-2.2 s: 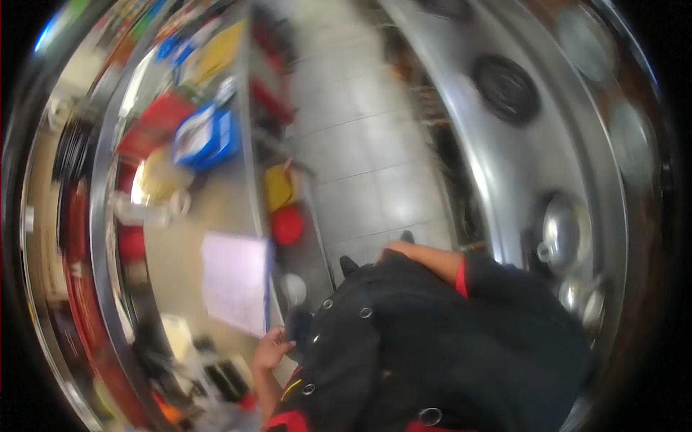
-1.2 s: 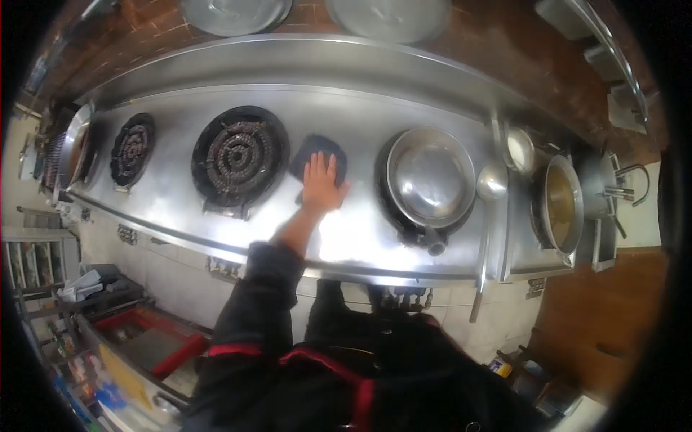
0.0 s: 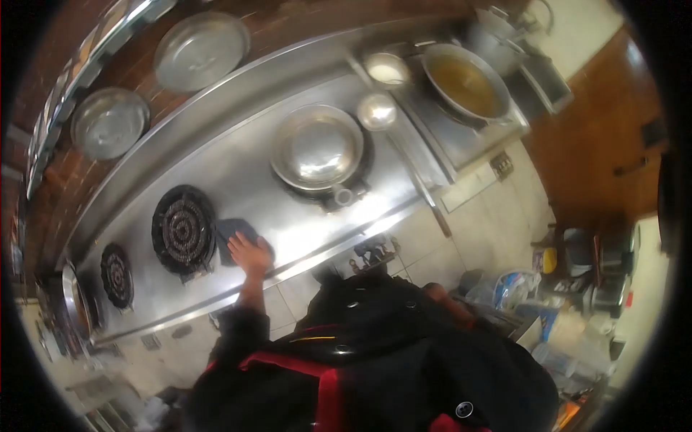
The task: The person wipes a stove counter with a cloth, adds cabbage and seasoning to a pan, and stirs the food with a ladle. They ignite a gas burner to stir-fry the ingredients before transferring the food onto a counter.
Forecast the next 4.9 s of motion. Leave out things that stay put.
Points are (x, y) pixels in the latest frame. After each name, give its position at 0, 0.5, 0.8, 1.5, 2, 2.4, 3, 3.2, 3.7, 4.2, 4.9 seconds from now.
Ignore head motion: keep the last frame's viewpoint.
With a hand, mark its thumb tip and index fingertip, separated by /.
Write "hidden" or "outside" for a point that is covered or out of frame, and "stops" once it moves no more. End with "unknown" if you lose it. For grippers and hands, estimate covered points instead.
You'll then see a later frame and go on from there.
dark grey cloth: (237, 238) (326, 232) (301, 247) (360, 219) (425, 179) (329, 237) (318, 247) stops
long steel ladle: (400, 149) (400, 149) (400, 149) (413, 144) (435, 94) (386, 128) (368, 152) (369, 155) (376, 156) (380, 156) (369, 152)
round steel plate used as a lid: (318, 150) (318, 150) (318, 150) (318, 150) (318, 150) (318, 150) (318, 150) (307, 159) (310, 161) (297, 126) (246, 222)
left hand: (262, 237)/(238, 233) (344, 251)/(326, 232) (319, 258)/(300, 244) (380, 227)/(360, 219) (440, 203)/(431, 187) (333, 247)/(313, 242) (280, 197)/(274, 201) (279, 177)/(274, 182) (271, 183)/(266, 190) (277, 129)/(274, 135) (269, 239)/(267, 242)
right hand: (419, 299)/(420, 294) (442, 288)/(441, 286) (456, 255)/(454, 260) (455, 208)/(452, 209) (489, 181)/(479, 170) (456, 190)/(449, 174) (415, 209)/(414, 192) (419, 211)/(415, 199) (433, 205)/(428, 192) (432, 197)/(425, 185) (431, 197)/(425, 186)

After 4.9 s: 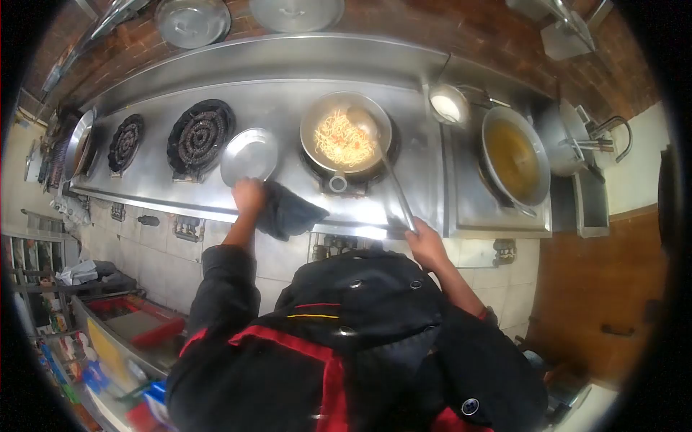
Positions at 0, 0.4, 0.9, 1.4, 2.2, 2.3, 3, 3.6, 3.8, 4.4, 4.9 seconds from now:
long steel ladle: (385, 160) (382, 157) (364, 151) (397, 180) (379, 165) (377, 163) (384, 146) (387, 149) (387, 148) (378, 121) (282, 147)
left hand: (259, 182)/(256, 185) (277, 205)/(275, 202) (281, 209)/(278, 208) (281, 210)/(279, 211) (280, 210)/(279, 210) (280, 210)/(278, 211) (281, 210)/(278, 210) (281, 210)/(279, 209) (281, 209)/(279, 209) (280, 210)/(278, 210) (285, 222)/(277, 213)
right hand: (412, 231)/(414, 218) (415, 222)/(416, 210) (411, 203)/(411, 187) (465, 236)/(463, 216) (411, 234)/(417, 220) (412, 234)/(417, 218) (441, 217)/(444, 204) (433, 212)/(437, 196) (432, 211)/(436, 196) (508, 216)/(502, 202) (640, 296)/(652, 240)

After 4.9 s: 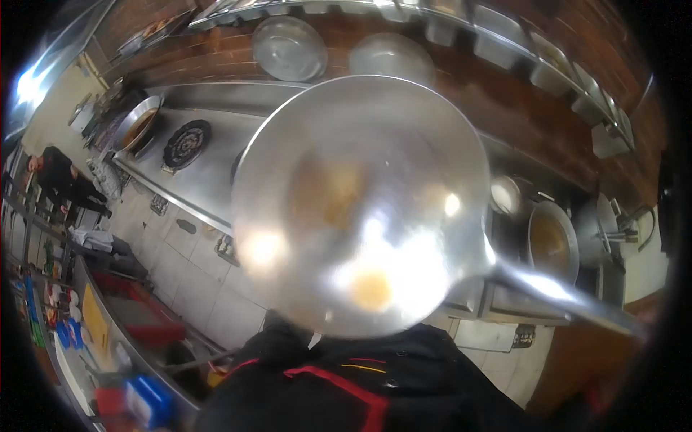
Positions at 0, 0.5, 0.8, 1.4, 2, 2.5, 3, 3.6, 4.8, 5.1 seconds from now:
long steel ladle: (389, 216) (345, 214) (325, 191) (307, 186) (460, 208) (431, 221) (351, 244) (347, 257) (338, 284) (338, 284)
left hand: (337, 275)/(331, 265) (286, 291)/(278, 287) (284, 291)/(277, 290) (278, 294)/(275, 296) (282, 302)/(280, 306) (282, 304)/(279, 308) (281, 341)/(280, 343) unknown

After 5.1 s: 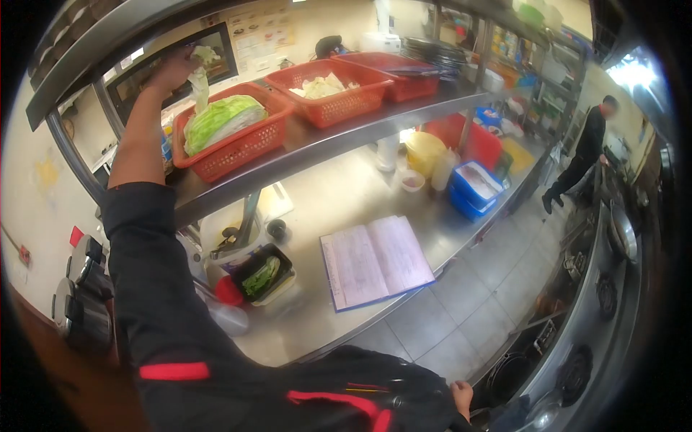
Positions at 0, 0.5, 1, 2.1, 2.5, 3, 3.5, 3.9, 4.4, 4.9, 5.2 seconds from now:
long steel ladle: (543, 419) (543, 419) (543, 419) outside outside hidden hidden hidden hidden hidden hidden
handful of cabbage pieces: (201, 71) (205, 49) (417, 92) hidden hidden hidden hidden hidden hidden hidden hidden
left hand: (199, 60)/(199, 55) (192, 34)/(192, 32) (423, 79)/(426, 79) unknown
right hand: (454, 385)/(457, 384) (448, 396)/(451, 394) (461, 416)/(460, 415) outside outside outside outside outside stops

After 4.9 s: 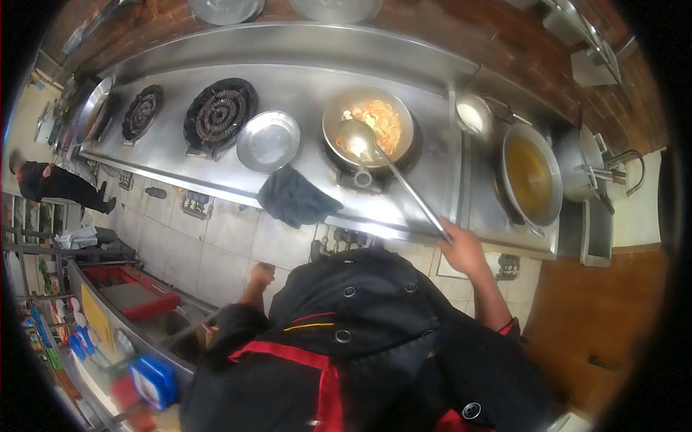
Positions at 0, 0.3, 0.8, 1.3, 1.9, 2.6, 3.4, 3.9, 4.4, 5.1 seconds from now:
long steel ladle: (389, 164) (418, 151) (389, 147) (426, 170) (420, 147) (388, 140) (245, 182) (192, 272) (216, 277) (230, 264)
stir-fried noodles and vegetables: (374, 126) (367, 132) (363, 136) (368, 136) (367, 133) (366, 139) stops
left hand: (272, 272)/(270, 273) (274, 279)/(273, 278) (274, 283)/(273, 279) (277, 281)/(276, 277) (277, 278)/(276, 274) (239, 278)/(236, 277) unknown
right hand: (442, 240)/(443, 217) (440, 228)/(447, 207) (443, 205)/(443, 188) (501, 230)/(496, 211) (448, 223)/(455, 207) (420, 219)/(418, 211) (314, 250)/(306, 243) (279, 320)/(281, 320) (298, 320)/(294, 317) (307, 307)/(303, 304)

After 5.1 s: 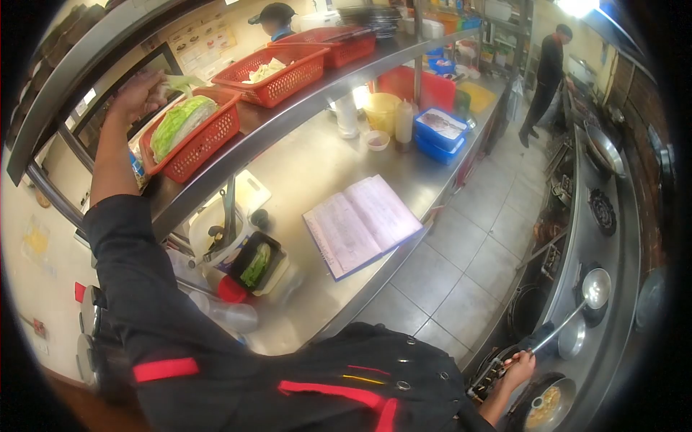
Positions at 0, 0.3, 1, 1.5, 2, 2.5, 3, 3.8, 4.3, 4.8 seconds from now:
long steel ladle: (575, 312) (572, 309) (569, 303) (579, 319) (584, 409) outside (544, 425) outside (543, 425) (540, 430)
handful of cabbage pieces: (173, 85) (167, 86) (153, 89) (165, 35) (602, 270) (557, 414) (558, 407) hidden hidden hidden
left hand: (160, 78)/(160, 85) (167, 127)/(162, 128) (152, 89)/(152, 89) (158, 37)/(162, 35) (603, 264)/(607, 262) (564, 405)/(565, 405) (575, 371)/(576, 371) (470, 309)/(473, 305) (465, 312)/(467, 311) (466, 313)/(469, 312)
right hand: (525, 351)/(526, 349) (525, 346)/(523, 345) (520, 344)/(520, 342) (528, 360)/(530, 356) outside outside outside outside outside outside

